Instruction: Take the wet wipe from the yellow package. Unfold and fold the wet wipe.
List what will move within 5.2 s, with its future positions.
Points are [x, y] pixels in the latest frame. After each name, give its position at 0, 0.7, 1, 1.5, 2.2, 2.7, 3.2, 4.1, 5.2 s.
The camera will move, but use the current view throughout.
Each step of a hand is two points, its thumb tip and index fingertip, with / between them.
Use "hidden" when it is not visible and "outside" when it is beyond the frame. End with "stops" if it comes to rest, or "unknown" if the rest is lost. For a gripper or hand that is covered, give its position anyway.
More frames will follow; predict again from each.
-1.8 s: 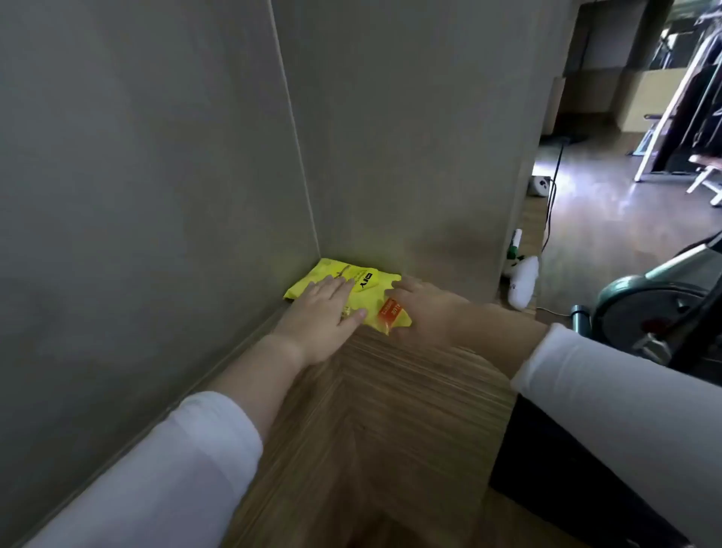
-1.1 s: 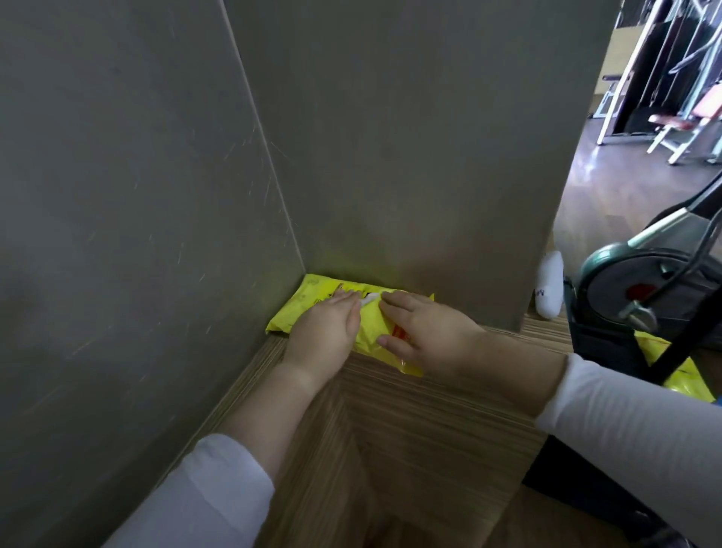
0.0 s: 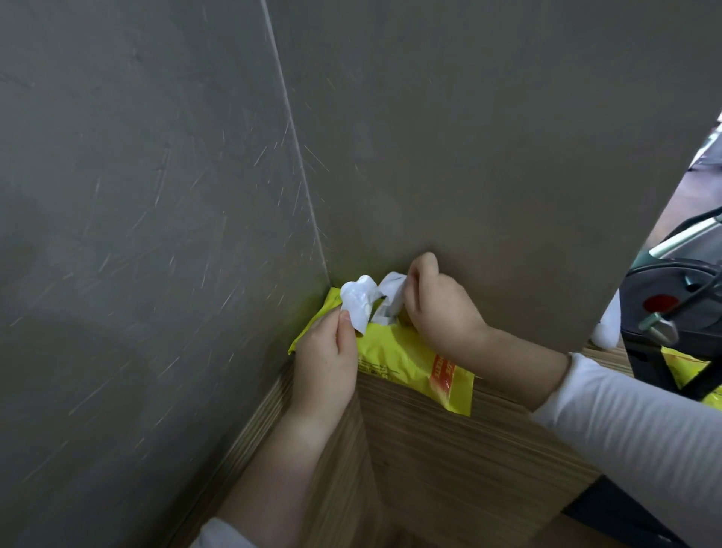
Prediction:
yellow wet wipe package: [384, 350] [384, 348] [385, 348] [388, 344] [387, 344] [367, 332] [367, 332] hidden hidden
white wet wipe: [391, 294] [392, 264] [395, 245] [412, 208] [406, 239] [484, 246] outside hidden hidden
left hand: [342, 313]/[346, 343] [346, 312]/[346, 341] [346, 310]/[345, 342] [392, 319]/[401, 305] [409, 332]/[409, 309] [478, 248]/[497, 240] outside unknown
right hand: [410, 274]/[413, 280] [418, 234]/[419, 237] [416, 207]/[405, 189] [428, 152]/[420, 132] [413, 188]/[401, 177] [507, 188]/[524, 198] outside unknown

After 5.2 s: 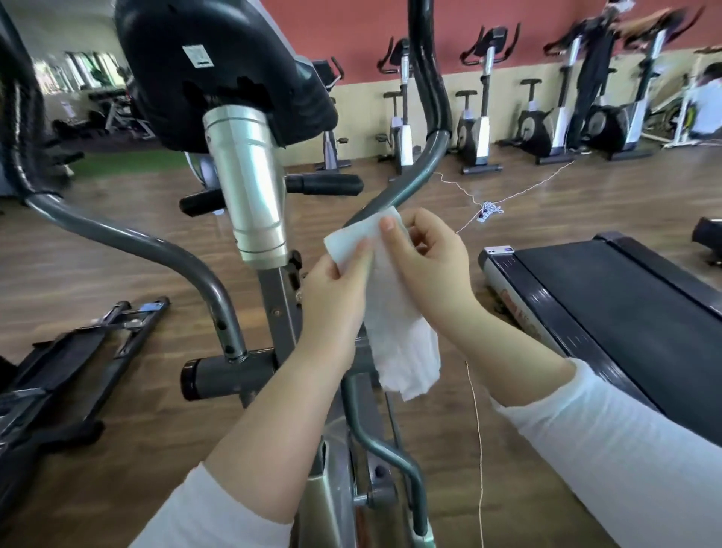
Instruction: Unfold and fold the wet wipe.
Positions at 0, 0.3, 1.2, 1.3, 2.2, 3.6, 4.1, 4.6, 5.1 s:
white wet wipe: [389, 305] [416, 267] [439, 207] [430, 199] [407, 215] [444, 256] [432, 241] [431, 238] [438, 248]
left hand: [371, 236]/[376, 239] [403, 193]/[405, 209] [421, 108]/[397, 140] [405, 108]/[392, 142] [335, 199]/[333, 200] [436, 204]/[440, 204] [424, 193]/[432, 202] [427, 190]/[433, 192] [414, 192]/[420, 205]
right hand: [389, 218]/[400, 247] [411, 194]/[415, 207] [449, 251]/[445, 260] [451, 254]/[443, 253] [464, 195]/[460, 202] [458, 213]/[453, 199] [443, 216]/[448, 199] [435, 219]/[444, 216] [438, 222]/[446, 225]

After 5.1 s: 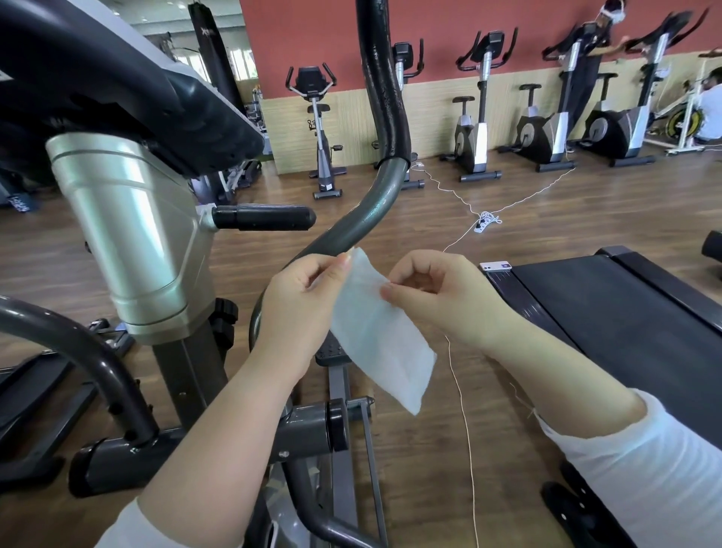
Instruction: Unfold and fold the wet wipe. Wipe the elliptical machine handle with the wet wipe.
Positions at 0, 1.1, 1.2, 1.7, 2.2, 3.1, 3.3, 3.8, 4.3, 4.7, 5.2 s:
white wet wipe: [378, 330] [353, 307] [352, 305] [366, 282] [382, 281] [380, 297] [369, 270] [372, 151] [381, 205] [379, 198] [373, 206]
left hand: [344, 252]/[355, 267] [285, 221]/[279, 260] [281, 224]/[271, 263] [295, 213]/[293, 245] [366, 221]/[369, 262] [354, 286]/[367, 236] [339, 251]/[352, 253] [336, 117]/[357, 127] [363, 198]/[371, 186] [384, 216]/[389, 197] [389, 219]/[367, 179]
right hand: [380, 291]/[390, 296] [376, 336]/[402, 334] [390, 326]/[406, 332] [426, 268]/[415, 274] [413, 238]/[374, 278] [404, 287]/[378, 279] [397, 273]/[389, 264] [407, 189]/[403, 153] [401, 218]/[396, 203] [398, 213]/[390, 171] [387, 190]/[364, 174]

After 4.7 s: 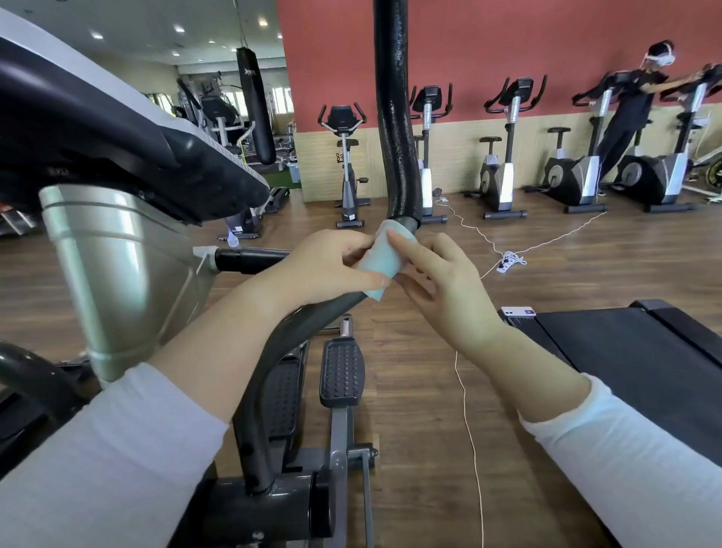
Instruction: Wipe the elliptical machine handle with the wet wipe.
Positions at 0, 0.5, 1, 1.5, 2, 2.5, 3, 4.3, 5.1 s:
white wet wipe: [384, 256] [376, 267] [372, 269] [336, 299] [364, 279] [311, 316] [324, 305] hidden hidden
left hand: [386, 279]/[394, 256] [392, 281]/[372, 235] [363, 323]/[336, 281] [317, 333]/[307, 291] [311, 335]/[310, 298] [309, 340]/[281, 285] [233, 339]/[200, 286] [151, 377]/[125, 314] [178, 464]/[155, 404]
right hand: [405, 273]/[397, 230] [390, 252]/[366, 234] [366, 292]/[376, 251] [348, 305]/[346, 283] [379, 289]/[372, 266] [333, 294]/[327, 300] [335, 312]/[331, 296] [219, 412]/[231, 396] [233, 437]/[232, 422]

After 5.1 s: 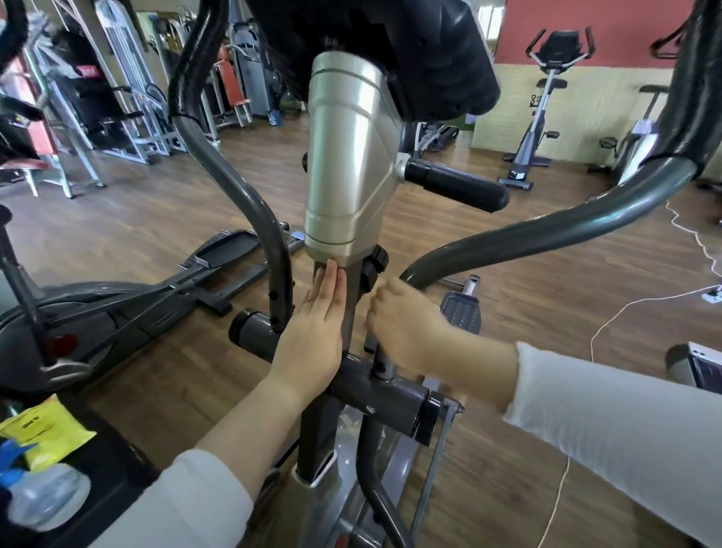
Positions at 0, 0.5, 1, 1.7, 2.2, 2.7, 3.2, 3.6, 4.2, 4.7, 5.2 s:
white wet wipe: hidden [409, 353] [414, 345] [384, 397] [384, 403] [403, 400] [397, 398] [402, 394] [406, 337] [419, 288] [443, 266]
left hand: [337, 325]/[337, 272] [326, 339]/[328, 285] [326, 342]/[331, 293] [333, 340]/[328, 289] [339, 341]/[327, 290] [345, 346]/[329, 289] [349, 349]/[328, 290] [349, 350]/[327, 290] [355, 259]/[338, 202] [364, 254]/[366, 202] [362, 254]/[367, 202]
right hand: [383, 326]/[382, 314] [380, 374]/[376, 361] [365, 352]/[369, 349] [304, 392]/[348, 348] [310, 385]/[348, 349] [378, 433]/[402, 386] [364, 404]/[406, 385] [371, 415]/[408, 385] [439, 305]/[418, 308] [403, 273]/[415, 280] [420, 252]/[434, 257]

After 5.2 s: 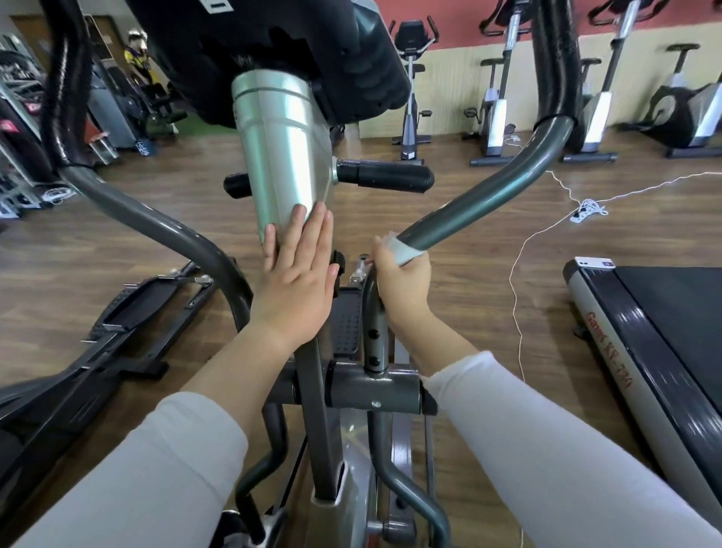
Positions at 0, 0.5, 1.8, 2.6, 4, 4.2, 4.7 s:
white wet wipe: [403, 250] [393, 260] [420, 237] [453, 210] [533, 156] [524, 164] [541, 159]
left hand: [330, 261]/[322, 210] [331, 262]/[321, 211] [333, 261]/[320, 209] [346, 253]/[324, 201] [457, 196]/[469, 188] [458, 195]/[466, 187] [457, 197]/[456, 187]
right hand: [380, 243]/[392, 244] [365, 249]/[376, 256] [392, 223]/[402, 226] [428, 200]/[435, 208] [502, 155]/[502, 155] [504, 152]/[512, 148] [520, 138]/[540, 136]

